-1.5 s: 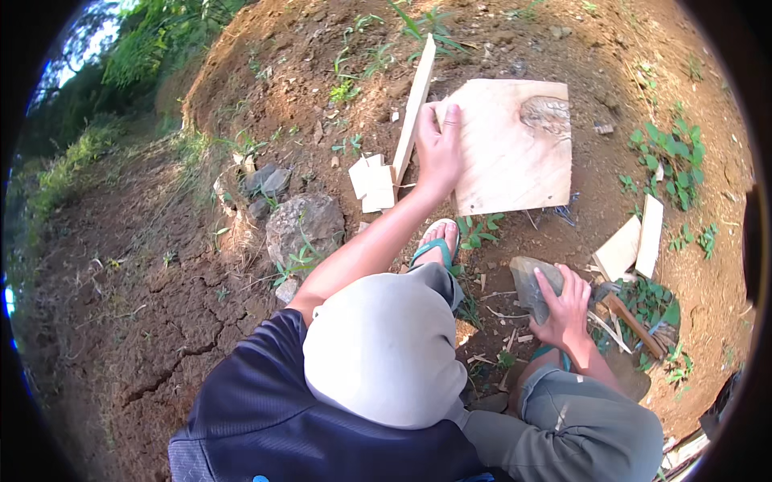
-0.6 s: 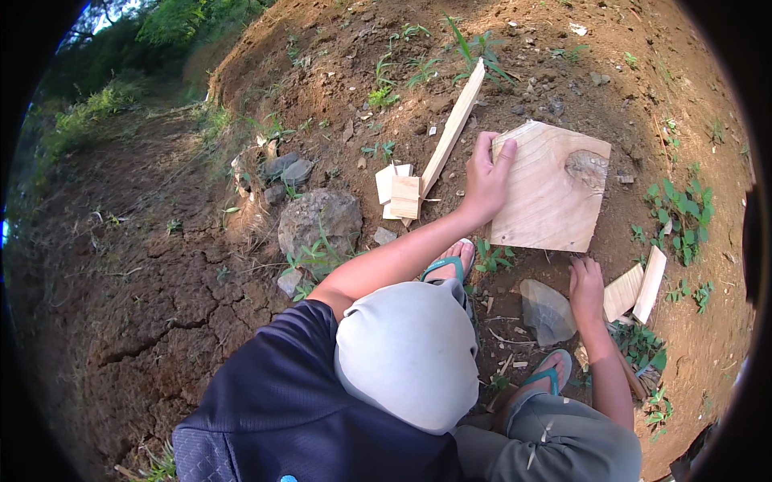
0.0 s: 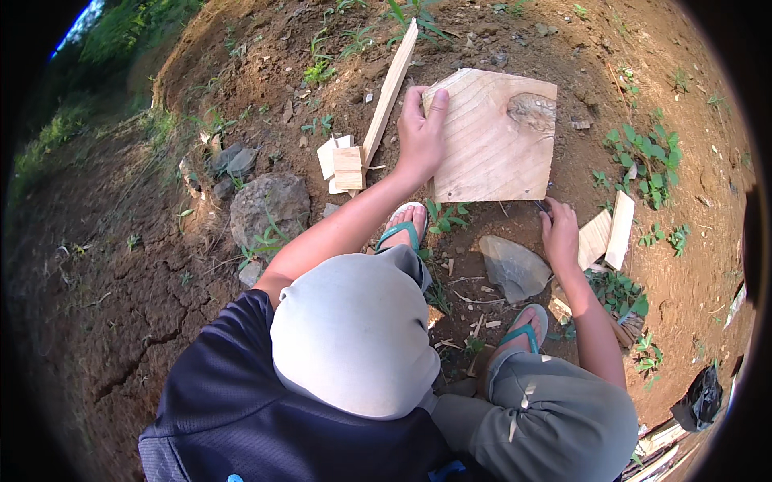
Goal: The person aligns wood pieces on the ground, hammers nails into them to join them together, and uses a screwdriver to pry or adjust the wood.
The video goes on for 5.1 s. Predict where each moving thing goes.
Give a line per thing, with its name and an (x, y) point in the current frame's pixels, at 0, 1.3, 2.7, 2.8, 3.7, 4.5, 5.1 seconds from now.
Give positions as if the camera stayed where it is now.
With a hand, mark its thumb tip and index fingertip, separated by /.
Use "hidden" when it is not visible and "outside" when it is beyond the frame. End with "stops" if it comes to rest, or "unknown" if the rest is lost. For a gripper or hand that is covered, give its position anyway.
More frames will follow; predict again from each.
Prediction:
wide wooden board with a knot and a cut corner: (492, 136) (474, 122) (516, 248) (507, 263) (517, 272) stops
small metal nail: hidden (532, 193) hidden hidden (588, 269) (532, 226) (518, 230)
left hand: (442, 91)/(440, 96) (410, 72)/(414, 83) (488, 177)/(486, 178) (485, 195)/(484, 196) (499, 216)/(490, 216) (508, 221)/(510, 204) (512, 236)/(512, 220)
right hand: (545, 215)/(548, 200) (541, 213)/(538, 209) (597, 230)/(589, 225) (582, 246)/(574, 243) (596, 267)/(590, 258) (530, 230)/(532, 218) (518, 234)/(525, 228)

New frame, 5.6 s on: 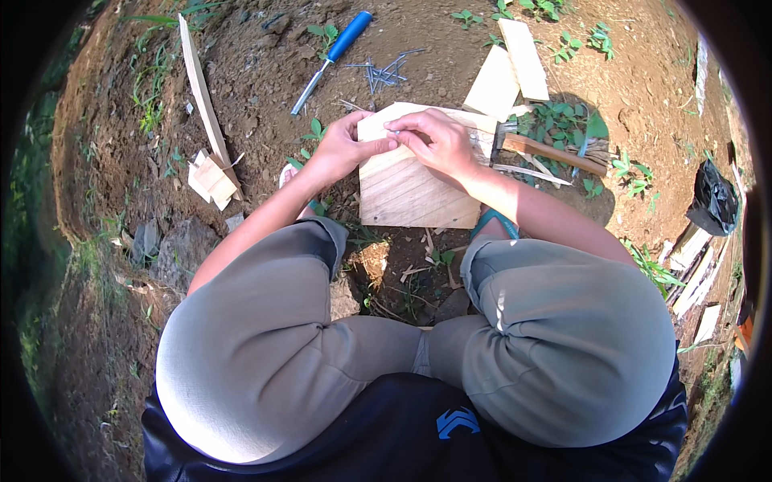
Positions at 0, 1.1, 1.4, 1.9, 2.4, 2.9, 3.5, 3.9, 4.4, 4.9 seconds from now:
wide wooden board with a knot and a cut corner: (421, 170) (420, 169) (421, 169) (423, 171) (425, 171) (425, 172) (425, 167) (443, 168) stops
claw hammer with wooden handle: (539, 149) (539, 149) (539, 149) (539, 149) (539, 149) (539, 149) (539, 149) (539, 149) (541, 151) (602, 114)
small metal nail: (392, 133) (389, 136) (387, 137) (386, 136) (393, 136) (391, 138) (389, 133) (414, 128) (407, 139) (410, 136)
left hand: (396, 142)/(386, 125) (391, 146)/(378, 115) (354, 128)/(350, 86) (384, 151)/(388, 129) (386, 141)/(388, 133) (384, 142)/(387, 134) (382, 136)/(384, 132) (405, 132)/(407, 128) (398, 139)/(406, 135) (401, 138)/(409, 131)
right hand: (396, 135)/(395, 125) (392, 142)/(394, 131) (389, 141)/(392, 134) (391, 140)/(393, 130) (393, 140)/(394, 127) (393, 141)/(393, 124) (460, 157)/(475, 130) (479, 157)/(481, 137) (546, 165)/(546, 145) (602, 153)/(604, 134)

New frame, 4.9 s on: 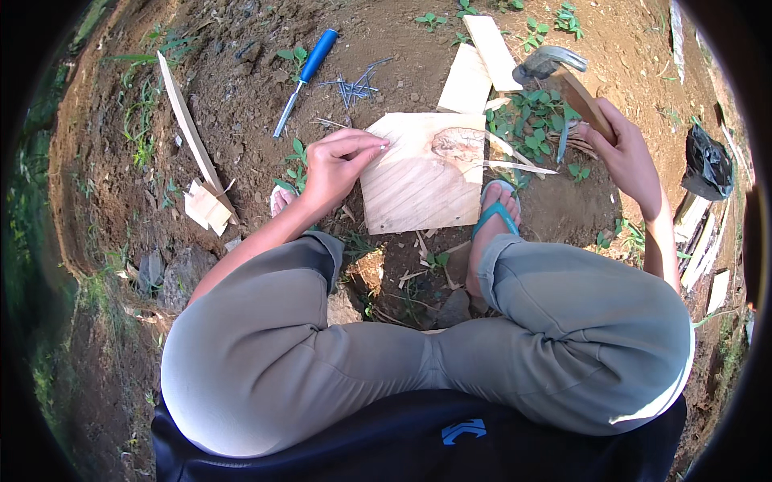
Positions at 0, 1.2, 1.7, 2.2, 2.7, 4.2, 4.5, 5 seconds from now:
claw hammer with wooden handle: (574, 94) (464, 152) (469, 156) (458, 153) (453, 159) (470, 162) (479, 149) (463, 151)
right hand: (579, 133)/(579, 113) (473, 176)/(473, 149) (473, 180)/(472, 151) (471, 179)/(471, 153) (469, 180)/(470, 154) (472, 182)/(474, 154) (473, 183)/(475, 153) (469, 172)/(476, 152)

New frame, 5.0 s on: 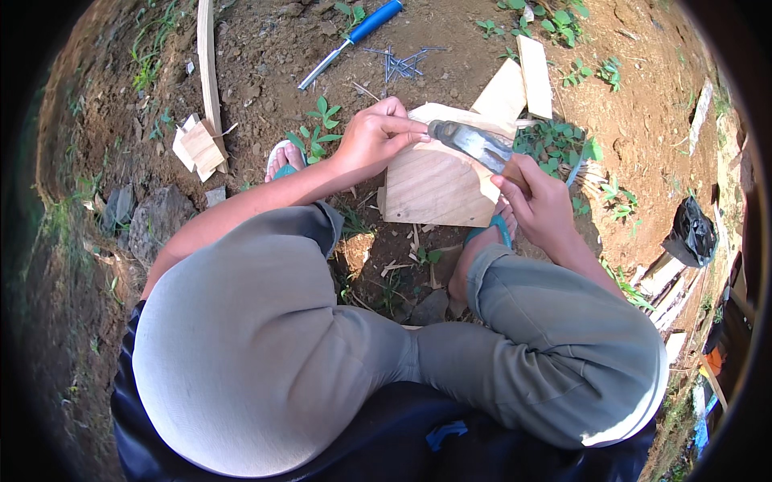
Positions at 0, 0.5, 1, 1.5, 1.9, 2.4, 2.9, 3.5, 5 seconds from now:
wide wooden board with a knot and a cut corner: (445, 167) (446, 167) (448, 194) (455, 199) (443, 197) stops
claw hammer with wooden handle: (495, 158) (520, 136) (525, 159) (570, 165) (519, 213) (476, 225) (483, 226) (459, 224) (495, 233)
small metal nail: (427, 135) (430, 137) (433, 165) (439, 168) (437, 167) (441, 166) (437, 169) (437, 169) (434, 160)
left hand: (420, 139)/(431, 130) (420, 142)/(429, 131) (423, 169)/(434, 162) (422, 168)/(434, 164) (432, 171)/(437, 164) (435, 169)/(441, 164) (432, 168)/(439, 165) (431, 165)/(438, 162) (406, 207)/(386, 203)
right hand: (496, 179)/(506, 163) (489, 158)/(506, 149) (490, 186)/(510, 178) (555, 188)/(553, 181) (512, 261)/(519, 254) (458, 249)/(470, 245) (457, 248)/(475, 240) (450, 247)/(466, 242) (455, 262)/(473, 243)

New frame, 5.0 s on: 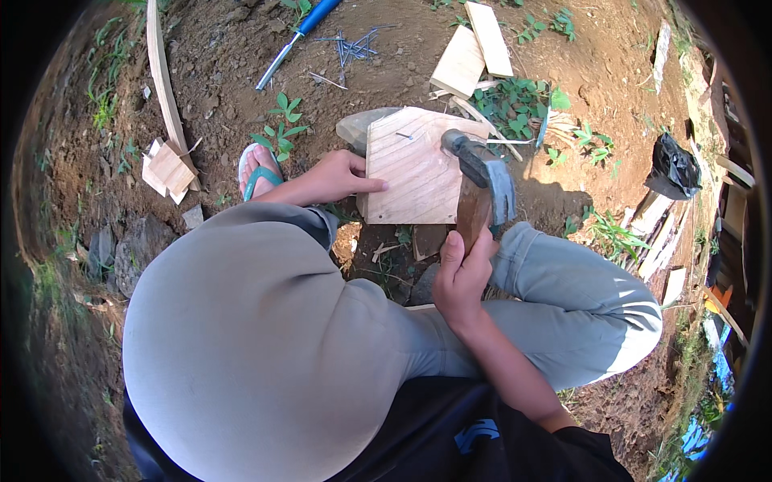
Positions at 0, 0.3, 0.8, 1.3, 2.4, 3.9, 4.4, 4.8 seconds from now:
claw hammer with wooden handle: (478, 193) (483, 195) (464, 182) (435, 182) (459, 182) (428, 178) (448, 182) (440, 175)
right hand: (443, 229)/(458, 206) (443, 221)/(461, 201) (439, 223)/(452, 208) (435, 216)/(450, 206) (435, 218)/(455, 199) (425, 228)/(434, 221) stops

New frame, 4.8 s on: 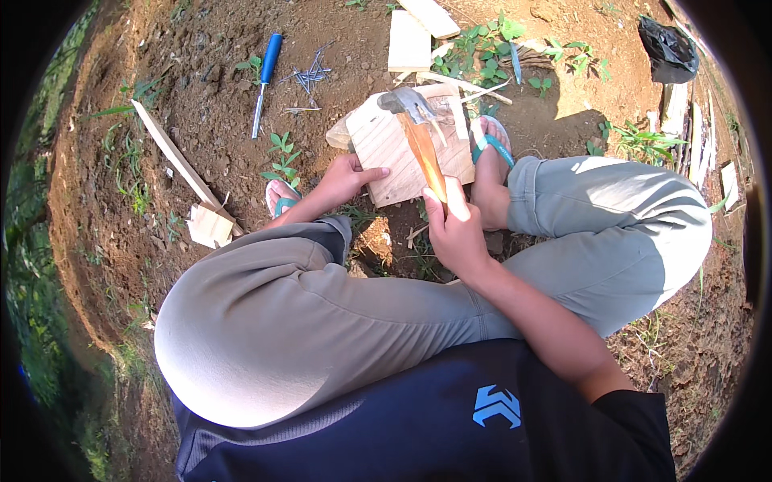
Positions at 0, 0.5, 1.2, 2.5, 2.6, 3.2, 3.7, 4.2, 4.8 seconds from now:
claw hammer with wooden handle: (421, 145) (418, 149) (411, 151) (426, 144) (441, 143) (413, 141) (412, 150) (414, 145) (425, 146)

